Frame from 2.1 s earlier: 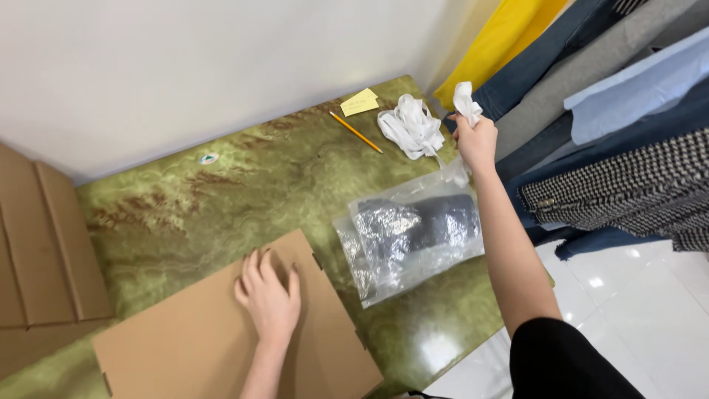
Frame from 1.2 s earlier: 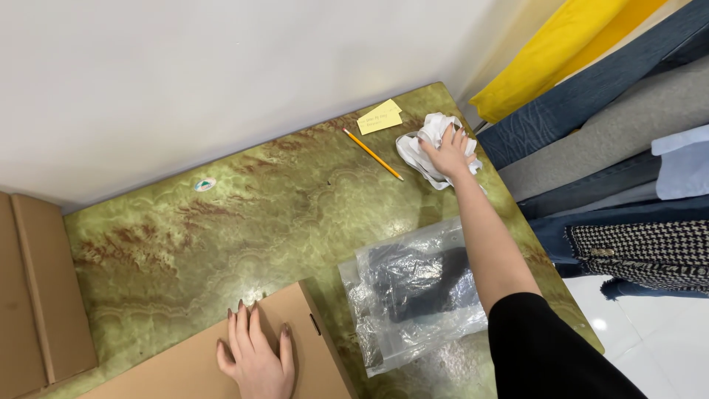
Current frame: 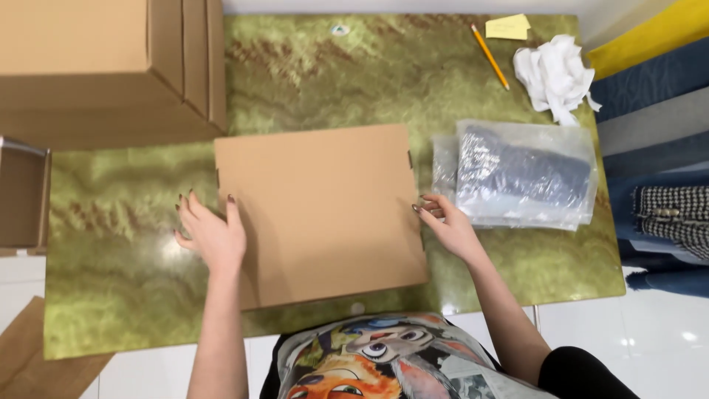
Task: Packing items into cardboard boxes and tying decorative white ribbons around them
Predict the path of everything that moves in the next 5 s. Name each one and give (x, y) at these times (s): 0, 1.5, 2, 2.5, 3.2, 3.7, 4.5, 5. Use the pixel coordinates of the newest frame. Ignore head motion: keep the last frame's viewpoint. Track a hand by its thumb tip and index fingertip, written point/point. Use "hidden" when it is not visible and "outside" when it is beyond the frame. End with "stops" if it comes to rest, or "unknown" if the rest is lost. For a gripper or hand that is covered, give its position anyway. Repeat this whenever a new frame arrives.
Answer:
flat brown cardboard box with hinged lid: (320, 214) (362, 144) (309, 194) (315, 193) (340, 147) (335, 128) (335, 121) (336, 120)
left hand: (232, 198)/(193, 193) (313, 210)/(322, 201) (147, 224)/(223, 200) (213, 217)/(241, 212) (266, 172)/(246, 169) (253, 187)/(244, 181) (241, 186)/(244, 192) (240, 180)/(244, 189)
right hand: (420, 213)/(424, 199) (390, 193)/(412, 82) (254, 339)/(190, 319) (412, 182)/(435, 163) (407, 181)/(438, 167) (420, 162)/(445, 156) (426, 172)/(433, 178) (418, 176)/(430, 180)

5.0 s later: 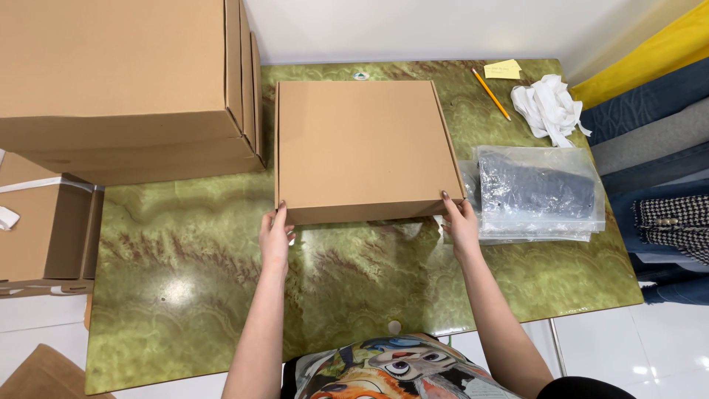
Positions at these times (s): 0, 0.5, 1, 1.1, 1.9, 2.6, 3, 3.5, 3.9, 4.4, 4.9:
flat brown cardboard box with hinged lid: (366, 150) (366, 150) (363, 148) (363, 148) (365, 155) (369, 111) (358, 111) (356, 130) (350, 135) stops
light blue clothing in clear plastic packaging: hidden hidden hidden hidden hidden (362, 125) (362, 125) (362, 125) (352, 134) (354, 134) (362, 144)
left hand: (286, 204)/(285, 213) (285, 205)/(285, 217) (284, 204)/(278, 212) (283, 203)/(277, 211) (304, 206)/(293, 234) (358, 222)/(344, 202) (355, 234)/(344, 222) (341, 218)/(332, 220) (321, 148)/(296, 156) (325, 146)/(313, 153) (324, 156)/(316, 153)
right hand: (444, 194)/(451, 199) (441, 195)/(450, 201) (439, 196)/(449, 202) (439, 195)/(449, 201) (468, 191)/(471, 195) (464, 42)/outside outside (407, 88)/(412, 69) (394, 140)/(418, 122) (390, 128)/(402, 137) (387, 136)/(393, 139)

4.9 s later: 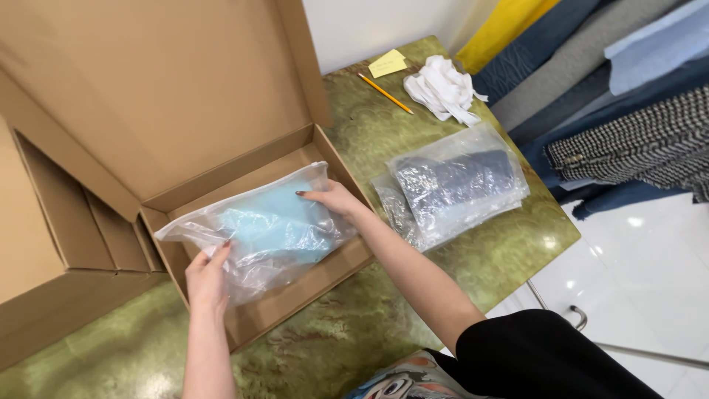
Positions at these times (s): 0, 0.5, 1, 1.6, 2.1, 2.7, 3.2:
light blue clothing in clear plastic packaging: (266, 231) (360, 238) (522, 239) (505, 232) (516, 219) (515, 200) (515, 186)
left hand: (235, 243)/(225, 241) (290, 262)/(286, 273) (464, 256)/(459, 253) (463, 260)/(442, 253) (469, 254)/(431, 253) (467, 232)/(433, 221) (466, 210)/(425, 201)
right hand: (295, 195)/(305, 190) (402, 210)/(399, 192) (540, 233)/(550, 211) (512, 221)/(523, 204) (506, 213)/(544, 204) (468, 208)/(506, 197) (477, 189)/(508, 178)

